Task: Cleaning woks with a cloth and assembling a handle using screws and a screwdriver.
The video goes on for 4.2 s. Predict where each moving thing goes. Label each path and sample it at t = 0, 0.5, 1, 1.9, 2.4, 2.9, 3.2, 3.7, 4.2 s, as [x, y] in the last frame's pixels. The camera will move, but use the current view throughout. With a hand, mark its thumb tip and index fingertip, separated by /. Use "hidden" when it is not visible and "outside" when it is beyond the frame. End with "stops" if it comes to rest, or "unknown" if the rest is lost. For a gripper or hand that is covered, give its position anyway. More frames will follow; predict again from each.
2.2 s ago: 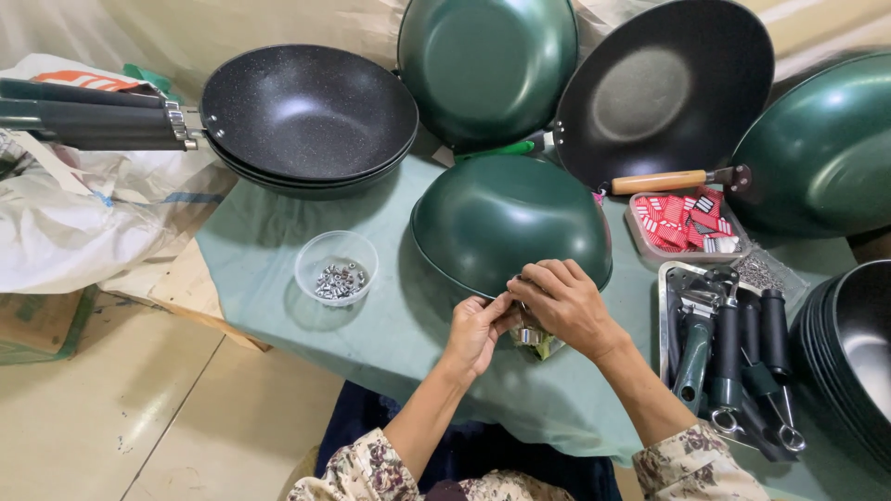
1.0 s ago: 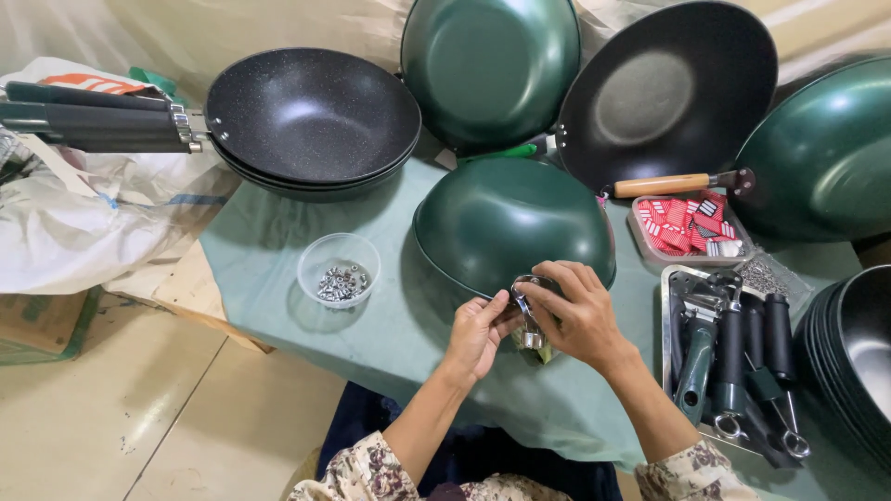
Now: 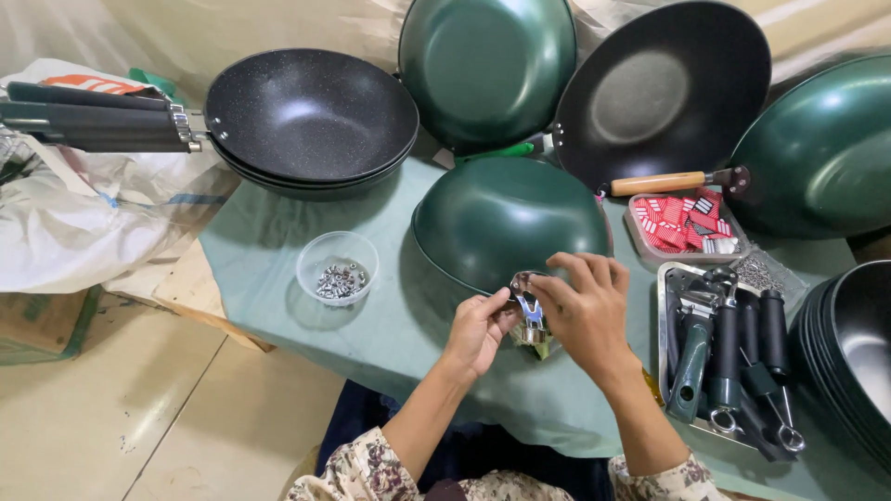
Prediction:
right hand: [531, 282]/[537, 283] [521, 286]/[519, 290] [516, 284]/[518, 282] [514, 291]/[519, 295] [509, 290]/[512, 289] [512, 287]/[522, 289] [510, 288]/[525, 285] [524, 285]/[522, 284] [516, 290]/[522, 285]

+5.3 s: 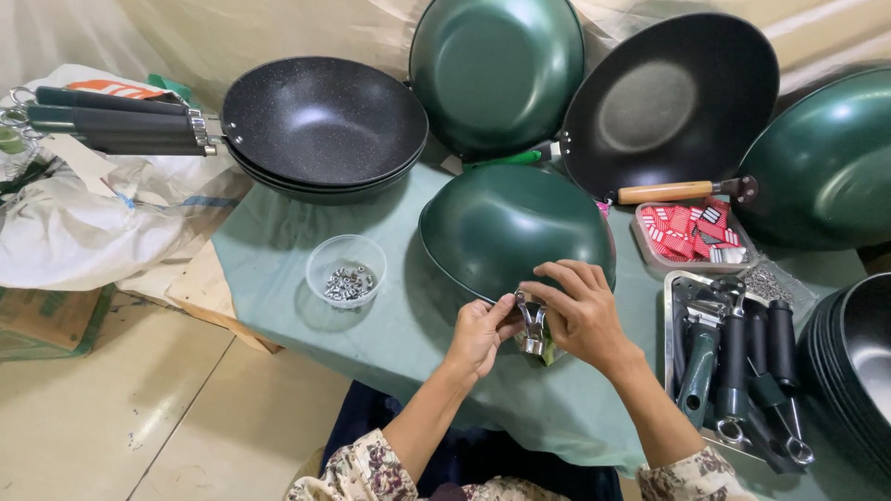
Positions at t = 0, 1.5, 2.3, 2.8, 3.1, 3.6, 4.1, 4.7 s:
green wok with metal handle bracket: [515, 235] [515, 238] [514, 242] [513, 241] [513, 242] [512, 242] [510, 245] [546, 271]
green patterned cloth: [547, 349] [547, 349] [603, 309] [649, 284] [658, 292] [643, 279] [658, 297] [658, 297]
left hand: [512, 294]/[515, 303] [499, 296]/[499, 306] [491, 297]/[485, 311] [490, 298]/[484, 314] [489, 296]/[481, 312] [490, 297]/[483, 312] [488, 299]/[484, 309] [467, 310]/[435, 261]
right hand: [556, 291]/[525, 290] [548, 299]/[544, 298] [579, 331]/[571, 318] [688, 305]/[676, 294] [709, 285]/[693, 289] [632, 320]/[629, 312] [602, 287]/[597, 306] [640, 320]/[640, 332]

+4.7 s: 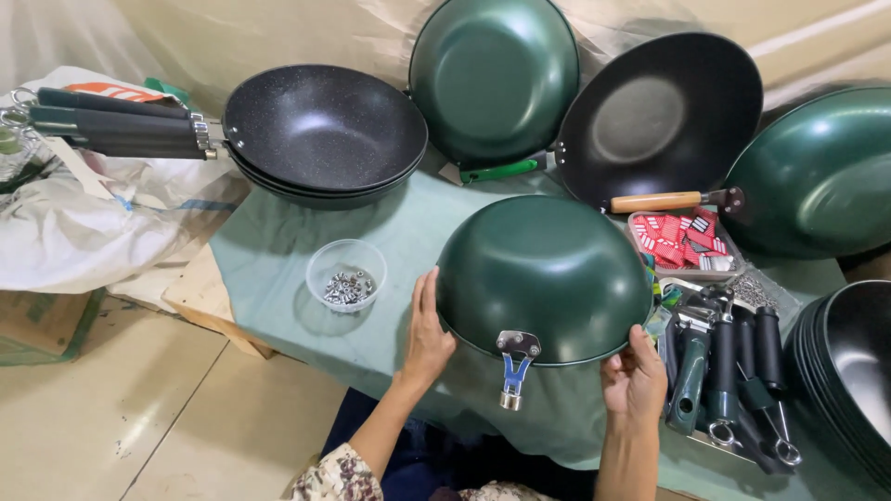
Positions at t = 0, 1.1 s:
green wok with metal handle bracket: [543, 280] [537, 250]
left hand: [465, 318]/[434, 269] [454, 311]/[441, 303]
right hand: [635, 328]/[635, 340] [602, 320]/[608, 311]

